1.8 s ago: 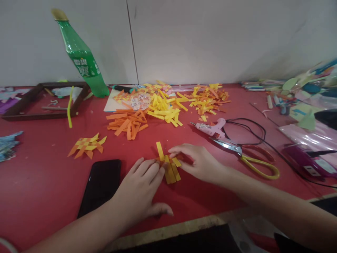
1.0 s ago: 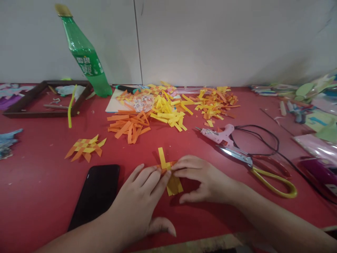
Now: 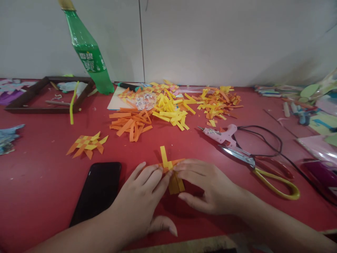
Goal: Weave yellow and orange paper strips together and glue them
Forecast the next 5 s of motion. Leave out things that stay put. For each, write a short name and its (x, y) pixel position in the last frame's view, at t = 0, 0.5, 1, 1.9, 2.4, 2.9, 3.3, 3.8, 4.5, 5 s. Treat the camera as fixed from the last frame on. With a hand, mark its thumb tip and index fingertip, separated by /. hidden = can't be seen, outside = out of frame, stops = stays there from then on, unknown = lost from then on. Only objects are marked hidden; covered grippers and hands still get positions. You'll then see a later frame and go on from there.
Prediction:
left hand: (181, 239)/(173, 174) (181, 243)/(171, 175) (181, 243)/(170, 175) (176, 245)/(168, 184) (176, 245)/(169, 184) (176, 246)/(167, 185) (175, 245)/(167, 184) (175, 246)/(167, 185) stops
right hand: (181, 195)/(176, 180) (182, 191)/(176, 183) (180, 176)/(176, 178) (176, 185)/(173, 180) (176, 184)/(173, 180) (177, 179)/(175, 181) (177, 179)/(175, 180) (177, 175)/(172, 176) (173, 177)/(169, 174) (174, 177)/(170, 175)

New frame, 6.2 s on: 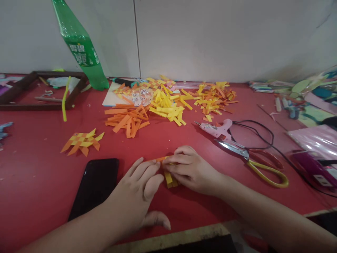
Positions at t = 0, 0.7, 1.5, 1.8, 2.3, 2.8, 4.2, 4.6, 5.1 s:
yellow and orange woven paper piece: (169, 173) (169, 173) (169, 173) (169, 172) (172, 170) (173, 171) (171, 147) (171, 146) (174, 149)
long orange paper strip: hidden hidden hidden hidden hidden hidden (195, 158) (185, 155) (186, 156)
left hand: (174, 232)/(162, 179) (162, 184)/(163, 169) (158, 183)/(163, 167) (157, 182)/(162, 168) (163, 187)/(167, 166) (171, 164)/(170, 148) (173, 148)/(175, 143) (171, 147)/(173, 142) (176, 151)/(177, 145)
right hand: (171, 173)/(163, 170) (177, 174)/(166, 174) (182, 180)/(170, 179) (182, 178)/(176, 183) (182, 136)/(175, 136) (131, 126)/(128, 131) (175, 152)/(180, 158) (174, 156)/(180, 158) (175, 155)/(182, 161)

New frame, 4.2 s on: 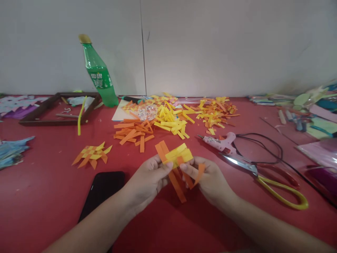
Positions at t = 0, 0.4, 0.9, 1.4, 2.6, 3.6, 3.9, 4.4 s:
yellow and orange woven paper piece: (175, 160) (175, 160) (178, 163) (176, 162) (175, 191) stops
long orange paper strip: (200, 172) (189, 170) (191, 170) (191, 169) (208, 186) (197, 178) (206, 184) (188, 171)
left hand: (177, 162)/(179, 157) (175, 160)/(177, 156) (180, 164)/(181, 158) (170, 163)/(176, 158) (177, 175)/(177, 162) (175, 188)/(172, 189) (175, 176)/(172, 176) (178, 175)/(175, 171)
right hand: (179, 166)/(185, 172) (179, 170)/(185, 172) (180, 169)/(187, 175) (181, 166)/(190, 176) (197, 184)/(197, 179) (193, 188)/(191, 175) (196, 168)/(194, 164) (188, 165)/(193, 162)

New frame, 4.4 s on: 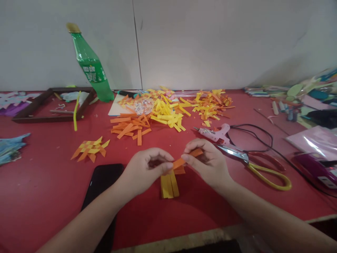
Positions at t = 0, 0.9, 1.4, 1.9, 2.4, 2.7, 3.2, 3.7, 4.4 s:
long orange paper strip: (183, 160) (183, 136) stops
left hand: (173, 164)/(171, 161) (161, 175)/(163, 174) (164, 178)/(163, 178) (163, 179)/(164, 178) (163, 174)/(163, 178) (166, 169)/(161, 176) (164, 164)/(161, 168) stops
right hand: (183, 154)/(188, 151) (172, 190)/(171, 181) (172, 195)/(173, 179) (172, 180)/(172, 181) (171, 175)/(174, 174) (174, 177)/(176, 179) (176, 178)/(173, 176) (176, 178)/(173, 182) (230, 130)/(222, 124)

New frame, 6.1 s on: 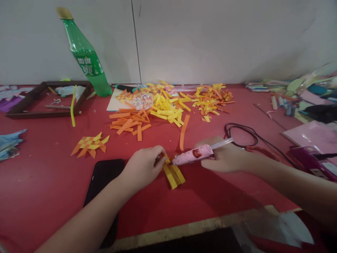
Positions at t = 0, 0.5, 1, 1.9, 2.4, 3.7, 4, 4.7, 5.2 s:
long orange paper strip: (184, 131) (184, 131) (184, 131) (184, 131) (184, 131) (184, 131) (184, 131) (184, 141) (180, 170)
pink hot glue gun: (195, 155) (193, 153) (192, 153) (201, 147) hidden (218, 128) (226, 129) stops
left hand: (163, 159)/(162, 162) (163, 159)/(162, 162) (164, 159)/(163, 162) (158, 161)/(166, 166) (159, 172)/(166, 171) (158, 177)/(169, 169) (162, 177)/(172, 167) (160, 175)/(173, 161) (168, 165)/(166, 156)
right hand: (206, 157)/(205, 161) (205, 155)/(201, 162) (204, 155)/(201, 162) (212, 147)/(217, 151) unknown

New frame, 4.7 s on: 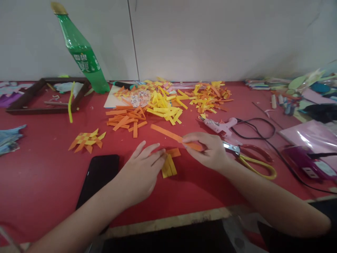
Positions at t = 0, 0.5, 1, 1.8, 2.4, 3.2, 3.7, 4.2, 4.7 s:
long orange paper strip: (177, 138) (171, 166) (166, 157) (163, 161) stops
left hand: (153, 170)/(166, 157) (160, 160)/(159, 152) (159, 160)/(158, 159) (148, 163)/(155, 166) (148, 162)/(155, 166) (149, 164)/(155, 169) stops
right hand: (187, 145)/(183, 143) (175, 166)/(169, 168) (173, 158)/(166, 159) (169, 173)/(169, 163) (170, 168)/(173, 158) (171, 173)/(167, 162) (168, 177)/(165, 164) (168, 176)/(167, 164) (168, 169)/(167, 163)

